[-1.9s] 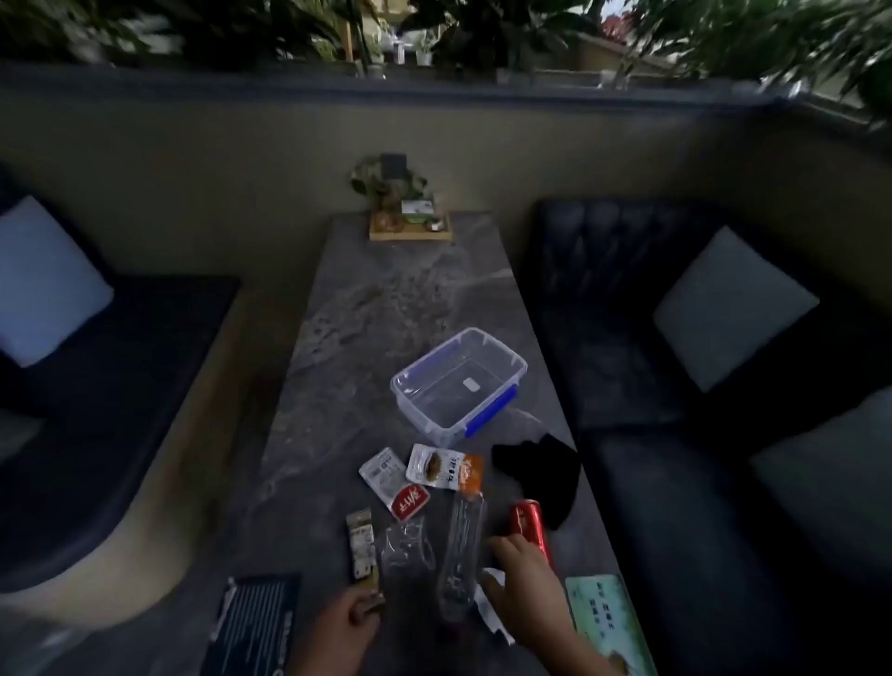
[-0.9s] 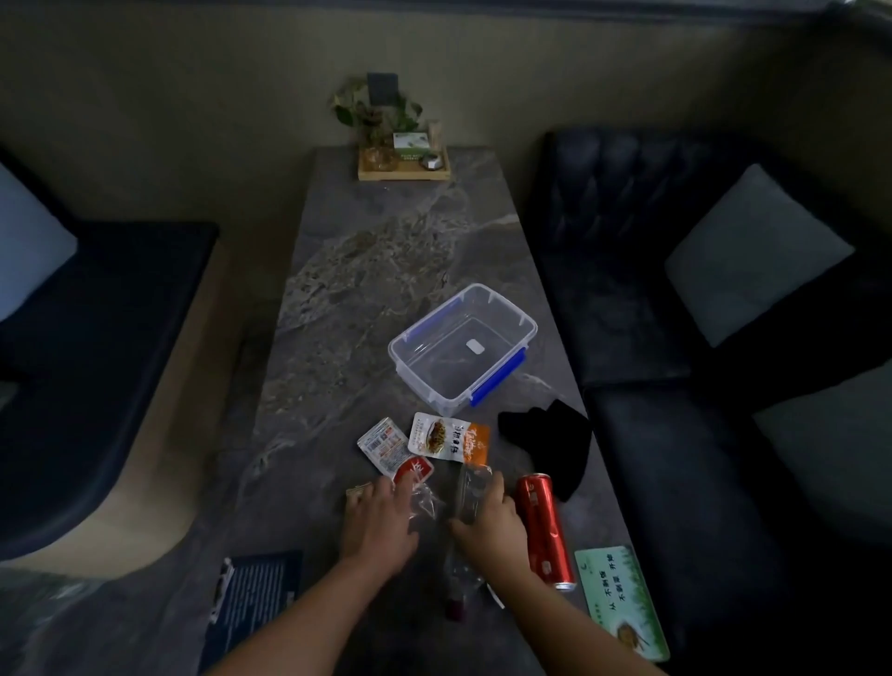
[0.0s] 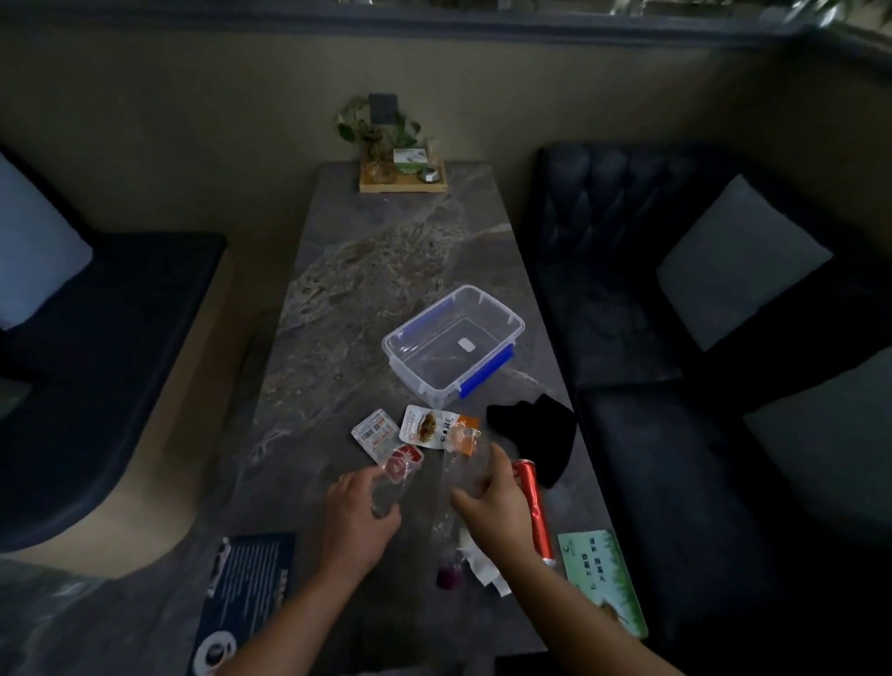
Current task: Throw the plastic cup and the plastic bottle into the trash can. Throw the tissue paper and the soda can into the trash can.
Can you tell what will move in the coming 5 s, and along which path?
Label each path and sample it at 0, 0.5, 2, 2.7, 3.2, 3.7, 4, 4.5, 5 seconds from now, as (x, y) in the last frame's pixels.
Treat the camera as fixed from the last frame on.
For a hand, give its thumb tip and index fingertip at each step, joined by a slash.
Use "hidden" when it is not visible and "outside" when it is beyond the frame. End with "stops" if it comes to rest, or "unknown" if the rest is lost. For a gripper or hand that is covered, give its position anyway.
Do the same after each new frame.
clear plastic cup: (392, 482) (444, 547) outside hidden hidden hidden hidden hidden hidden
clear plastic bottle with purple cap: (457, 502) (506, 617) outside hidden hidden hidden hidden hidden hidden
left hand: (397, 505)/(387, 470) (445, 587)/(441, 545) outside outside outside outside outside outside (403, 656)/(398, 628)
right hand: (453, 492)/(487, 440) (501, 603)/(560, 556) outside unknown

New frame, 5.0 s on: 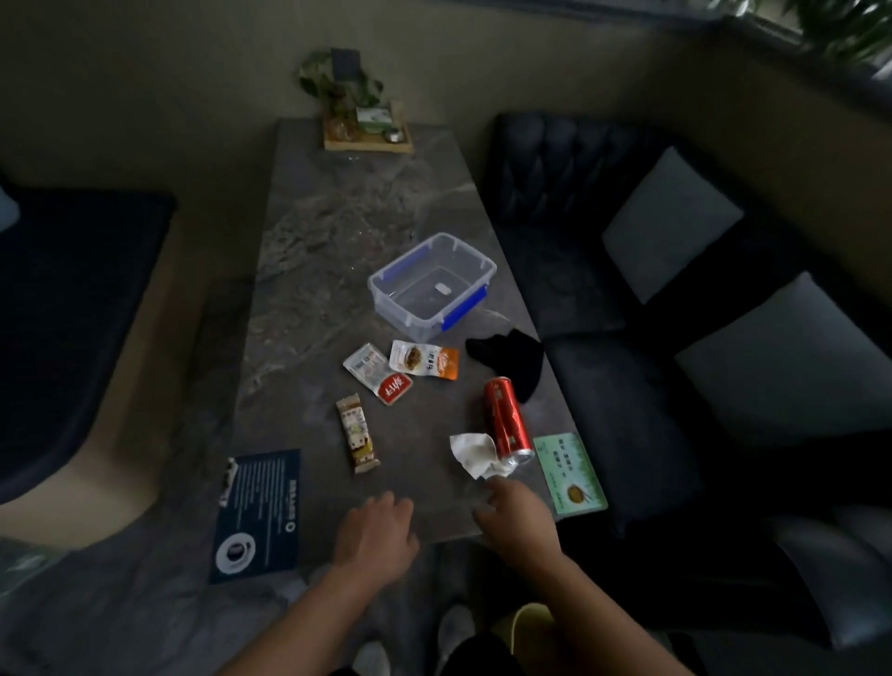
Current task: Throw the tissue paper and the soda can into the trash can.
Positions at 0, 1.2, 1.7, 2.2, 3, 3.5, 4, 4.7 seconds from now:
white tissue paper: (477, 454) (482, 451) (462, 459) (524, 515) outside (568, 662) hidden hidden
red soda can: (507, 420) (509, 405) (514, 444) (571, 529) outside outside outside hidden
left hand: (413, 528)/(405, 512) (463, 434)/(464, 437) (433, 437)/(435, 441) (498, 492)/(497, 494) (638, 673)/(634, 671) (567, 644)/(564, 648) (549, 651)/(543, 656) (559, 657)/(557, 638)
right hand: (475, 502)/(474, 489) (499, 415)/(516, 397) (500, 448)/(524, 434) (552, 527)/(593, 514) outside (579, 672)/outside (560, 657)/(565, 668) (571, 662)/(582, 652)

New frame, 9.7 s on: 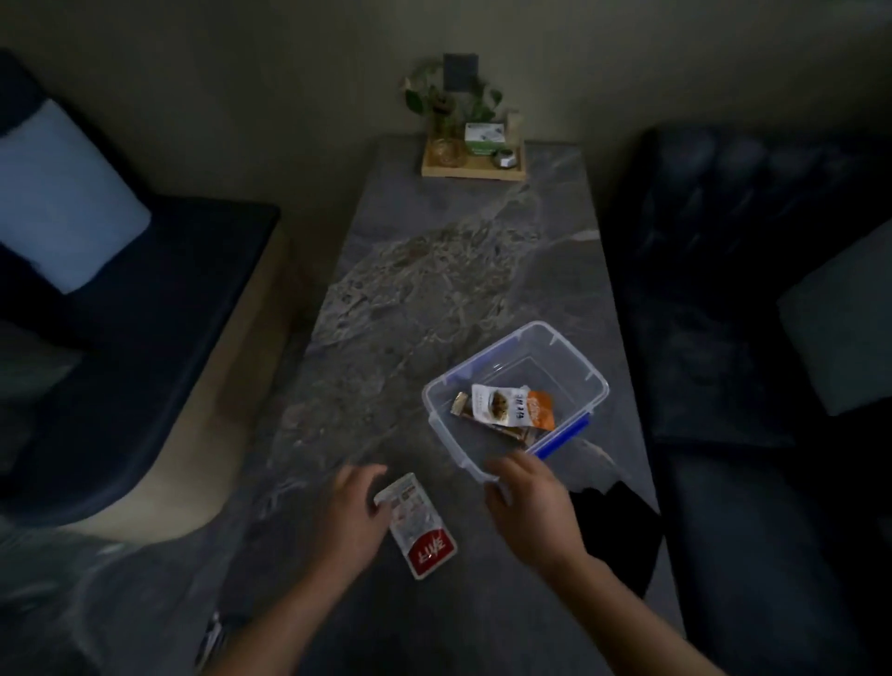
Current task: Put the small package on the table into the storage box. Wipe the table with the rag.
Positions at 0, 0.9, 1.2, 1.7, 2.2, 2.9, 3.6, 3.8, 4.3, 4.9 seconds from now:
red and silver snack packet: (415, 525) (486, 426) (512, 397) (510, 406) stops
black rag: (619, 532) (619, 532) (619, 532) (594, 544) (604, 533) (577, 630) outside (515, 657) (462, 648) outside
left hand: (385, 508)/(383, 477) (419, 492)/(410, 454) (430, 486)/(414, 442) (430, 488)/(414, 444) (432, 486)/(415, 441) (425, 483)/(413, 442) (321, 662)/(307, 600) stops
right hand: (491, 489)/(482, 472) (483, 434)/(483, 428) (515, 399)/(512, 392) (594, 506)/(608, 483) (601, 521)/(602, 495) (542, 652)/(561, 603) outside outside/(488, 637) outside/(429, 627) outside

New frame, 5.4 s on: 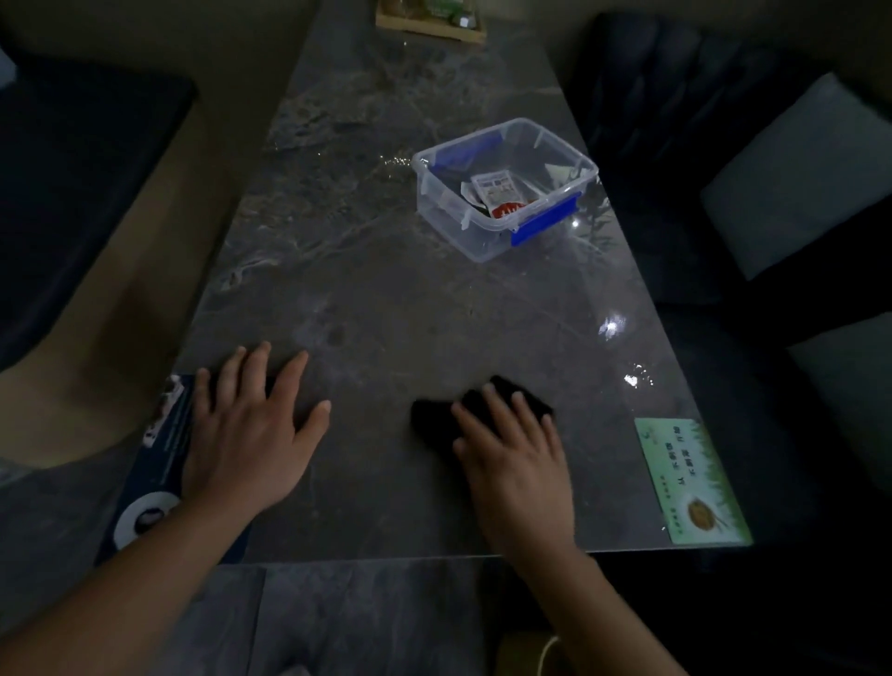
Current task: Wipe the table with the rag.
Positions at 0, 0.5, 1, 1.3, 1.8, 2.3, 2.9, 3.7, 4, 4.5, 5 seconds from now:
black rag: (481, 417) (535, 381) (467, 344) (623, 332) (629, 328) (622, 292) (519, 328) (355, 365) (403, 316) (309, 333) (240, 330)
left hand: (324, 398)/(296, 355) (324, 401)/(296, 359) (327, 400)/(296, 362) (327, 401)/(296, 369) (325, 401)/(291, 371) (323, 402)/(293, 361) (322, 403)/(293, 362) (247, 446)/(229, 393) stops
right hand: (460, 442)/(458, 405) (497, 395)/(501, 363) (440, 365)/(439, 335) (600, 327)/(608, 308) (600, 331)/(605, 310) (613, 291)/(617, 276) (484, 352)/(487, 325) (324, 407)/(320, 372) (371, 333)/(375, 306) (290, 368)/(281, 332) (225, 366)/(209, 333)

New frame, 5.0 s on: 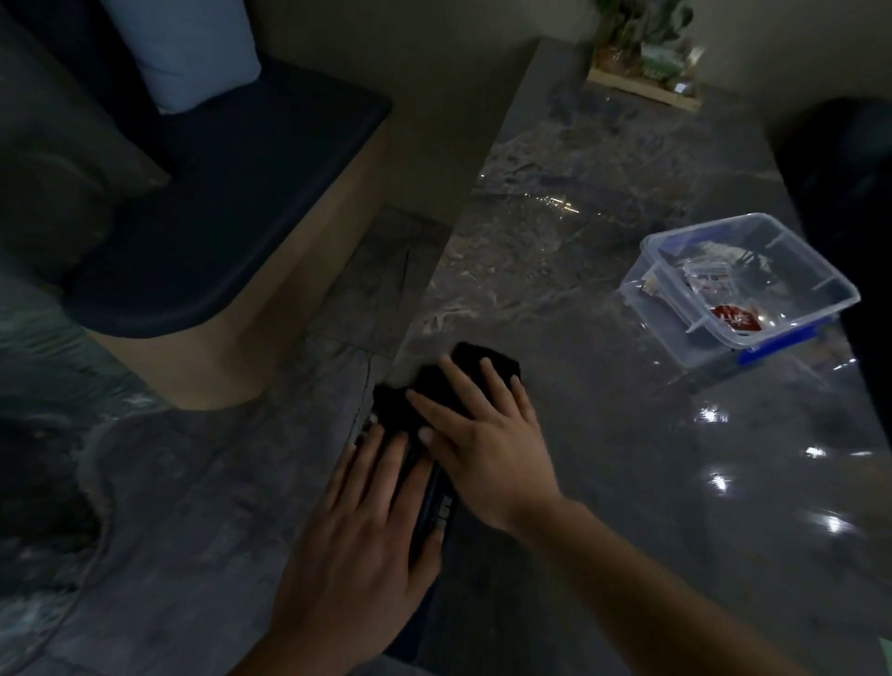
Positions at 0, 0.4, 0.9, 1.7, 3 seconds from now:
black rag: (447, 390) (436, 295) (528, 499) (780, 501) (831, 416)
left hand: (433, 526)/(421, 455) (435, 522)/(418, 452) (445, 550)/(421, 457) (668, 469)/(657, 405) (662, 470)/(649, 411)
right hand: (427, 425)/(416, 383) (406, 318)/(401, 294) (509, 558)/(493, 503) (741, 519)/(742, 469) (798, 425)/(793, 398)

